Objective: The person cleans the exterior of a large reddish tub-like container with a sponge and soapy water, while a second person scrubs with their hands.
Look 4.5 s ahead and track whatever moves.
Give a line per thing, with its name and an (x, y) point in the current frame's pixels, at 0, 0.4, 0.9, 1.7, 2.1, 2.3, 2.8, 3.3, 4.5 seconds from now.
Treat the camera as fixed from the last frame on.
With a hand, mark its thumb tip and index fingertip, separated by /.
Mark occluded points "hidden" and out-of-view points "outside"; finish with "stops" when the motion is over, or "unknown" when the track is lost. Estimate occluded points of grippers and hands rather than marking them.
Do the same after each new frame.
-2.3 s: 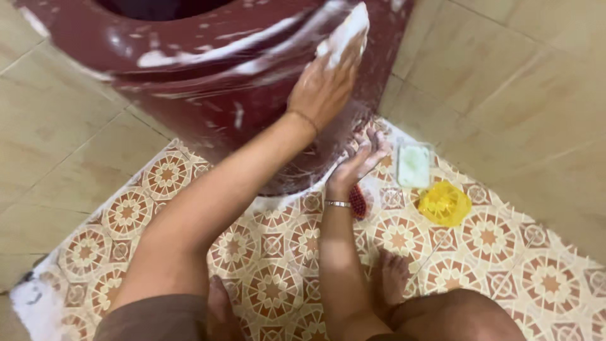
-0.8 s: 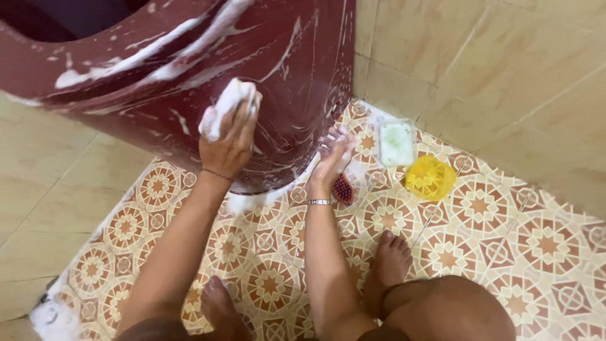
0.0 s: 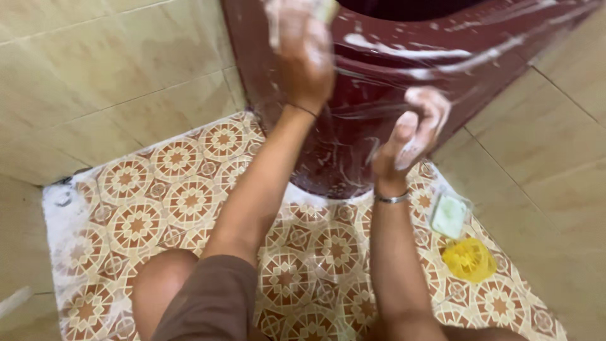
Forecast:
yellow and green sponge: (312, 11) (296, 1) (280, 46) (265, 87) (284, 55) (277, 93) (261, 64) (284, 65) (302, 118)
left hand: (312, 25)/outside outside unknown
right hand: (409, 116)/(410, 97) (344, 58)/(340, 34) (337, 74)/(359, 49) (328, 66)/(352, 37) (321, 57)/(344, 29) (327, 58)/(348, 29) (323, 68)/(347, 40) (318, 73)/(344, 44) (386, 123)/(394, 108)

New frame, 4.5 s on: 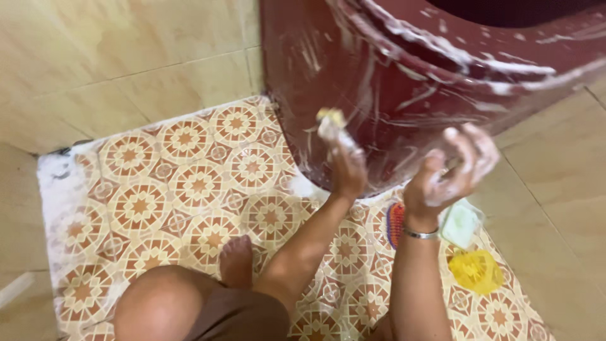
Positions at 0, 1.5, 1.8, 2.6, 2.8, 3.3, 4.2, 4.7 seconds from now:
yellow and green sponge: (331, 124) (466, 226) (458, 231) (386, 205) (436, 173) (360, 205) (342, 182) (318, 183)
left hand: (358, 143)/(337, 122) (392, 242)/(396, 233) (385, 237)/(389, 230) (339, 214)/(341, 205) (329, 209)/(331, 200) (318, 210)/(319, 203) (303, 204)/(305, 197) (296, 201)/(300, 196)
right hand: (439, 150)/(448, 134) (460, 229)/(465, 229) (460, 237)/(463, 232) (388, 201)/(390, 201) (421, 179)/(435, 174) (361, 201)/(374, 203) (338, 184)/(345, 183) (324, 193)/(331, 190)

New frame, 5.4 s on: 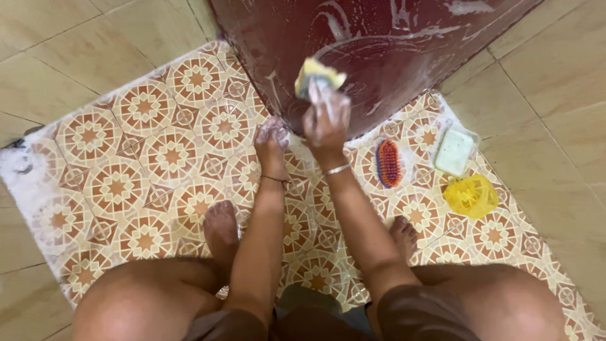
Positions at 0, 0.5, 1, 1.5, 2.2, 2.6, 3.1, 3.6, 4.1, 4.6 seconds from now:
yellow and green sponge: (317, 80) (297, 124) (275, 63) (268, 100) (286, 15) (269, 106) (365, 31) (307, 80) (370, 105) (379, 112)
left hand: (275, 127)/(276, 119) (288, 126)/(298, 125) (287, 74)/(269, 62) (279, 105)/(266, 98) (306, 46)/(270, 13) (273, 104)/(263, 97) (386, 81)/(359, 35) (330, 89)/(305, 77) (354, 127)/(376, 111) (346, 107)/(360, 77)
right hand: (316, 104)/(319, 87) (307, 148)/(303, 134) (312, 154)/(313, 144) (307, 154)/(305, 147) (305, 160)/(304, 149) (307, 160)/(305, 151) (317, 158)/(319, 151) (350, 148)/(351, 140) (364, 147)/(366, 138) (365, 112)/(395, 105)

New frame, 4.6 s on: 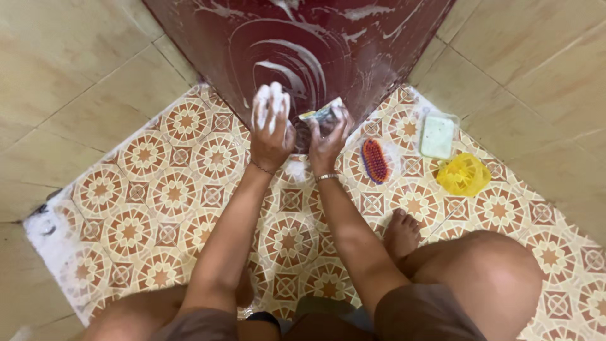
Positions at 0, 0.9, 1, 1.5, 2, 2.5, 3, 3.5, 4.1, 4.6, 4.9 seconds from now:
yellow and green sponge: (323, 116) (328, 56) (331, 89) (334, 62) (347, 133) outside (391, 83) (412, 44) (423, 34) (365, 111) (389, 99)
left hand: (285, 120)/(284, 92) (283, 103)/(277, 76) (284, 104)/(276, 76) (291, 65)/(285, 28) (351, 110)/(367, 88) (371, 36)/(388, 10) (372, 54)/(386, 33) (386, 50)/(397, 26) (386, 84)/(399, 71) (365, 115)/(379, 96) (343, 108)/(360, 87)
right hand: (312, 119)/(335, 106) (314, 72)/(337, 56) (317, 91)/(341, 77) (327, 76)/(357, 53) (348, 129)/(348, 125) (401, 29)/outside (382, 81)/(397, 71) (405, 42)/(415, 29) (411, 43)/(417, 34) (363, 113)/(364, 110) (384, 100)/(389, 95)

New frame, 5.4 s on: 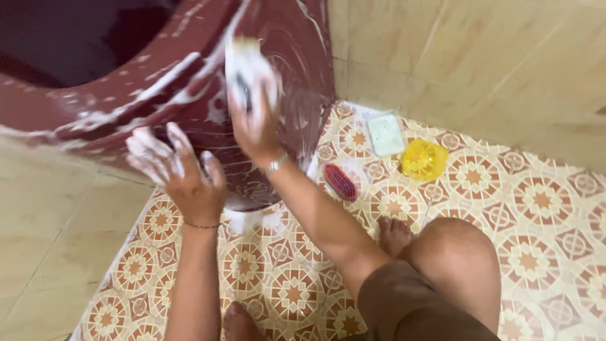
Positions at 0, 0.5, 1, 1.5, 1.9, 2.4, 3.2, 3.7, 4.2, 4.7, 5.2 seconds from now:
yellow and green sponge: (246, 68) outside (308, 68) (209, 34) (47, 119) outside (20, 110) (34, 92) (46, 111) (79, 132) (125, 143)
left hand: (205, 154)/(170, 124) (220, 105)/(218, 77) (245, 89)/(239, 57) (83, 126)/(47, 88) (26, 176)/outside (70, 201)/(60, 195) (71, 186)/(63, 178) (78, 180)/(72, 172) (86, 182)/(84, 171) (88, 179)/(85, 168) (94, 177)/(94, 166)
right hand: (233, 89)/(242, 67) outside (304, 67)/(310, 61) (222, 75)/(200, 41) (80, 139)/(25, 125) outside (31, 123)/(5, 110) (41, 108)/(35, 96) (71, 122)/(30, 105) (96, 150)/(78, 143) (129, 147)/(104, 140)

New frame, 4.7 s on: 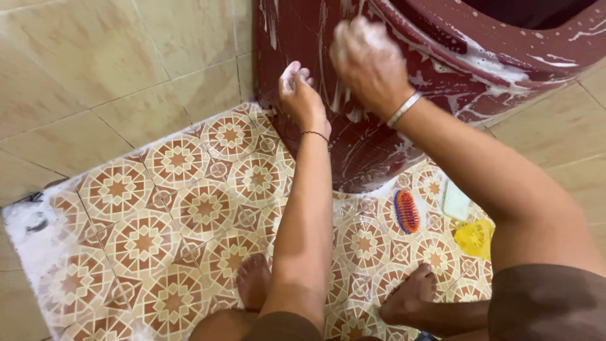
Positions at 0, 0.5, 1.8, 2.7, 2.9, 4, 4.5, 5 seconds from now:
yellow and green sponge: (358, 38) (384, 76) outside outside outside outside outside outside
left hand: (296, 73)/(298, 63) (302, 76)/(305, 67) (349, 47)/(352, 8) (575, 73)/(598, 31) (573, 71)/(596, 32) (264, 10)/outside (260, 23)/(263, 4) (293, 26)/(294, 6)
right hand: (350, 61)/(344, 44) (378, 81)/(375, 61) (390, 24)/outside outside outside outside unknown

